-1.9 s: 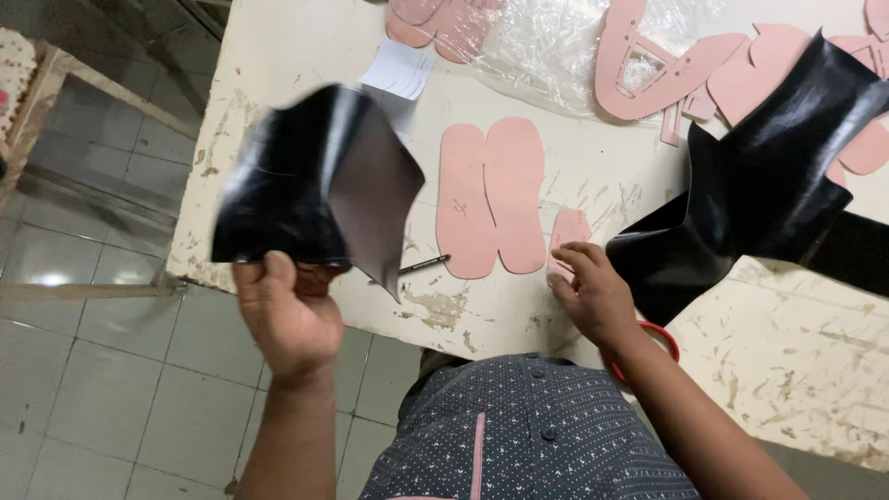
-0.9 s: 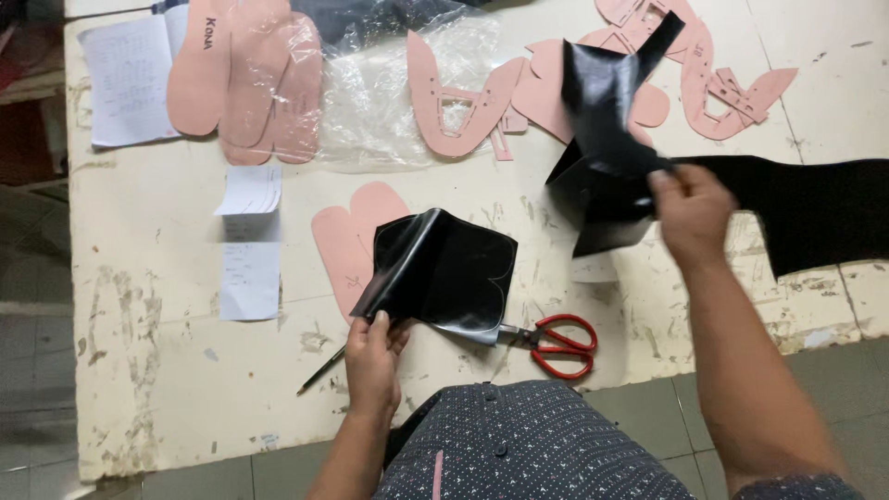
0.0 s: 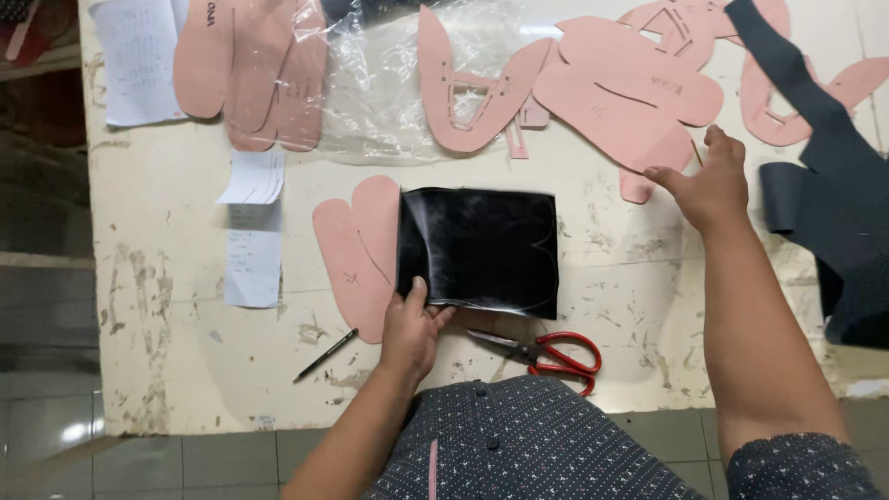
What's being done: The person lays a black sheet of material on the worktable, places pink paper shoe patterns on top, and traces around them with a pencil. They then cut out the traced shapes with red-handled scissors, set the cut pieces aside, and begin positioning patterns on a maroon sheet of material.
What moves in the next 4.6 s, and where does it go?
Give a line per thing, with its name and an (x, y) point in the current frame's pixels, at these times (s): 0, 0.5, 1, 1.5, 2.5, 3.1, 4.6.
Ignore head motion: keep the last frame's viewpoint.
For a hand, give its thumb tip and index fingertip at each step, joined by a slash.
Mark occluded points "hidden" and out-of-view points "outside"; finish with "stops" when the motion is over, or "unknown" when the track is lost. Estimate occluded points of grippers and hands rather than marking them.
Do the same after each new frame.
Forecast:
small glossy black leather piece: (478, 251) (455, 263) (394, 301) stops
pink double insole pattern marked KONA 38: (625, 94) (657, 118) (505, 255) (511, 225) (502, 230) (497, 239) (455, 266)
dark green pencil: (326, 356) (326, 356) hidden hidden (309, 261) (276, 283) (276, 283)
thin gold marking pen: (696, 150) (755, 194) (682, 231) (621, 262) hidden hidden hidden
left hand: (421, 276)/(434, 272) (412, 305)/(418, 306) (397, 344)/(379, 313) (348, 345)/(365, 318) (418, 311)/(410, 275) (421, 318)/(410, 277) (384, 290)/(383, 269)
right hand: (644, 173)/(708, 127) (694, 180)/(710, 171) (610, 284)/(605, 272) (590, 266)/(616, 255) (569, 260)/(612, 229) (550, 281)/(602, 218) (543, 281)/(544, 258)

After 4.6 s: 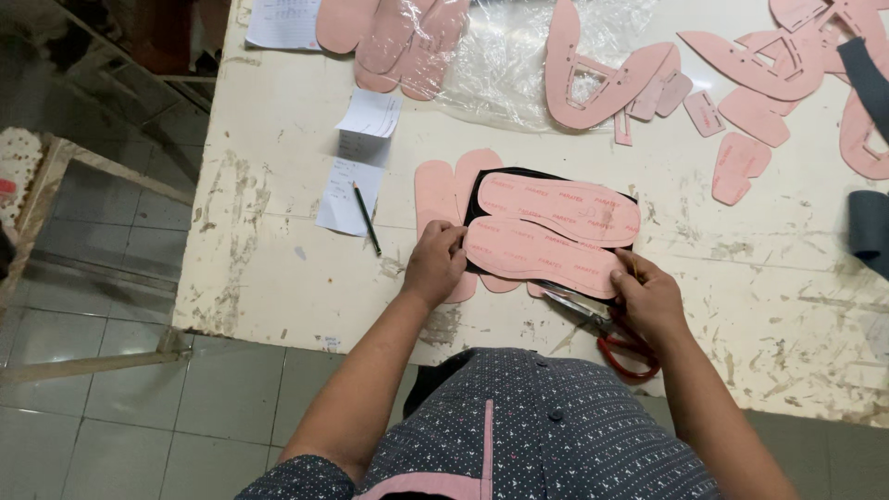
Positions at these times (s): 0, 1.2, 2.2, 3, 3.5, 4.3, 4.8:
pink double insole pattern marked KONA 38: (551, 232) (573, 223) (550, 234) stops
thin gold marking pen: hidden (659, 273) (637, 276) (631, 266) (630, 267) (632, 274) (554, 232)
left hand: (461, 251)/(463, 232) (498, 288)/(492, 285) (458, 260)/(463, 242) (468, 269)/(463, 244) (467, 269)/(463, 244) (526, 313)/(535, 270) (526, 313)/(534, 267)
right hand: (615, 273)/(617, 253) (630, 278)/(636, 268) (615, 275)/(627, 262) (614, 275)/(630, 261) (613, 273)/(629, 261) (612, 275)/(633, 275) (557, 230)/(553, 228)

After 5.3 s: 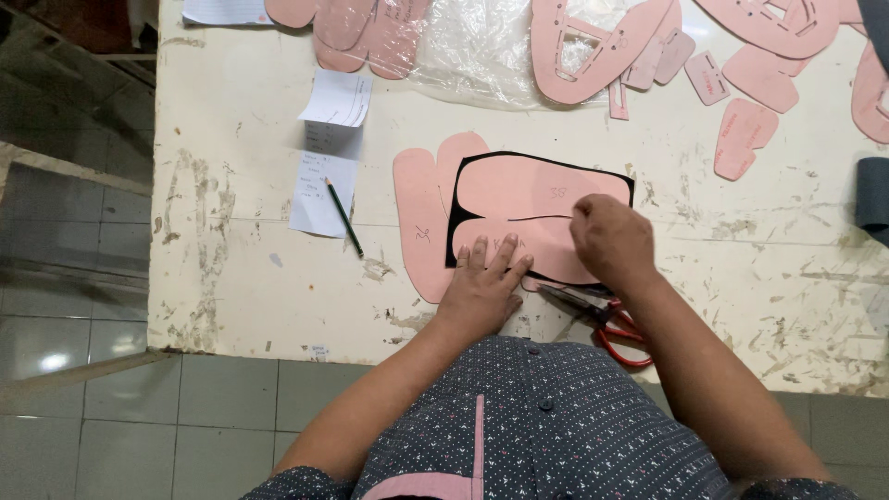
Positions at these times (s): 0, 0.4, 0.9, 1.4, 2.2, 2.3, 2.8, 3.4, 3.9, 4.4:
small glossy black leather piece: (536, 218) (536, 218) (536, 218) (536, 205) outside outside outside hidden hidden hidden
pink double insole pattern marked KONA 38: (539, 217) (541, 216) (660, 152) (744, 146) stops
left hand: (520, 301)/(528, 253) (519, 299)/(527, 253) (478, 265)/(458, 233) (472, 225)/(459, 216) (16, 400)/(20, 392) outside outside (210, 279)/(206, 257) (341, 297)/(334, 273) (340, 283)/(328, 264)
right hand: (572, 212)/(576, 210) (631, 238)/(625, 231) (697, 228)/(692, 230) (604, 243)/(597, 235) (469, 213)/(477, 206) (437, 223)/(448, 216) (402, 245)/(419, 238) (438, 319)/(449, 308) (570, 352)/(586, 338) (619, 346)/(644, 322)

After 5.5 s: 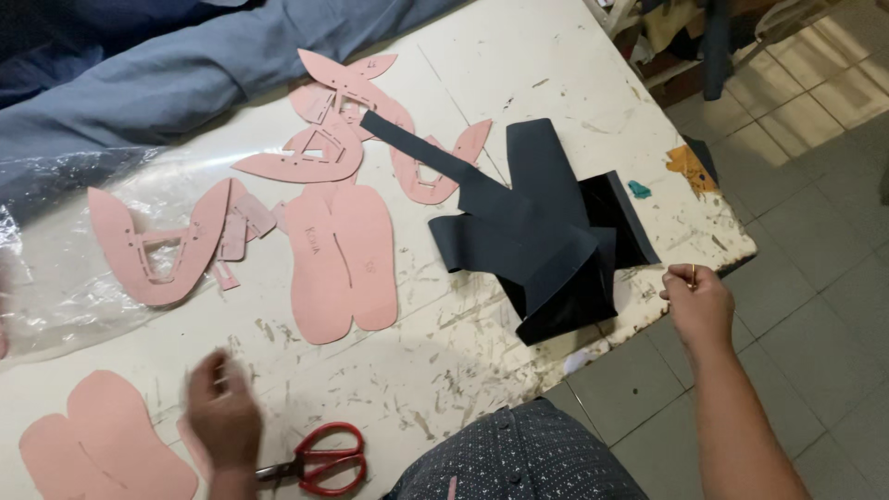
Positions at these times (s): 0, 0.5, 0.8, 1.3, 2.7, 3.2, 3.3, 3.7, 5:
large black leather offcut with grey backing: (535, 236) (536, 235) (551, 243) (547, 244) hidden hidden hidden hidden hidden
thin gold marking pen: (693, 275) hidden hidden hidden hidden hidden hidden (651, 177) hidden
maroon leather roll with grey backing: hidden (682, 160) (682, 160) (682, 160) (682, 160) (682, 160) (682, 160) (682, 158) (838, 128)
left hand: (231, 368)/(226, 357) (467, 249)/(450, 245) (560, 271)/(526, 247) (555, 281)/(548, 267) (538, 285)/(535, 281) (556, 280)/(549, 276) (555, 281)/(549, 280) (555, 278)/(549, 275) (557, 267)/(551, 265)
right hand: (663, 275)/(665, 270) (606, 254)/(613, 237) (584, 319)/(567, 295) (567, 269)/(549, 246) outside (658, 221)/(656, 220) (661, 220)/(663, 227) (632, 168)/(645, 183) outside

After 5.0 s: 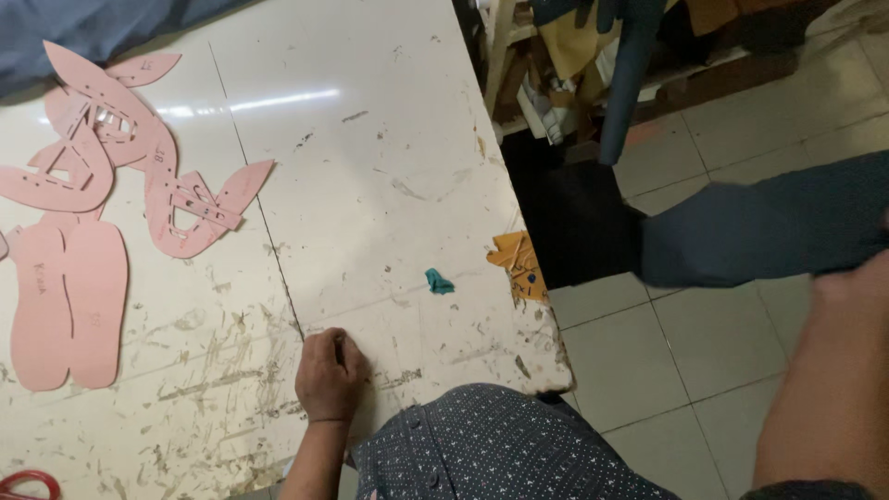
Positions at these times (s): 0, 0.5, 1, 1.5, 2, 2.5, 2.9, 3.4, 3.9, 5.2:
thin gold marking pen: hidden hidden hidden hidden (420, 364) hidden hidden hidden (563, 486) hidden
maroon leather roll with grey backing: (771, 229) (540, 243) (12, 275) (146, 365) (262, 347) (286, 354) (262, 362) (270, 367) (288, 370) (307, 376)
left hand: (347, 339)/(341, 334) (366, 330)/(346, 300) outside outside outside (94, 499)/(94, 484) outside outside outside (133, 425)/(65, 385)

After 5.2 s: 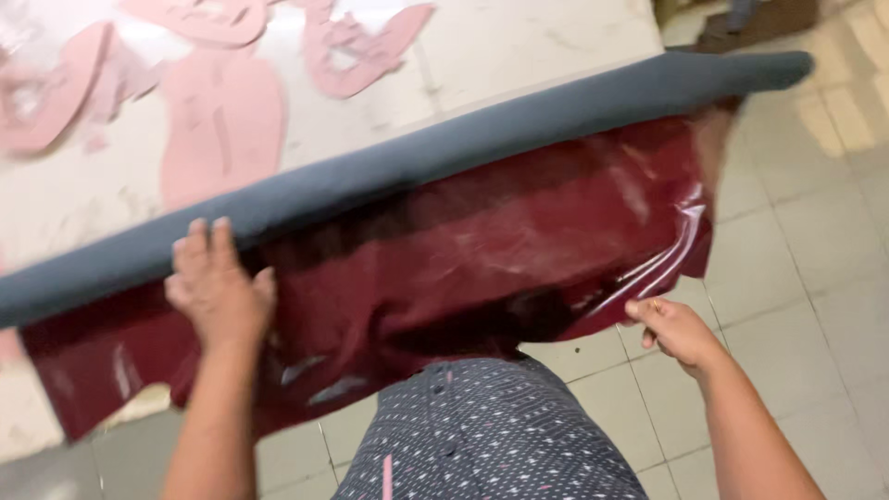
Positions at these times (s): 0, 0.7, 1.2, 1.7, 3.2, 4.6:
maroon leather roll with grey backing: (431, 236) (488, 153) (370, 100) hidden (322, 110) (213, 143)
left hand: (270, 276)/(219, 224) (124, 192)/(95, 151) (75, 222)/(42, 204) unknown
right hand: (633, 299)/(629, 307) (849, 97)/(848, 88) (594, 220)/(599, 218) (626, 209)/(629, 208) (469, 202)/(464, 189) (237, 279)/(233, 256)

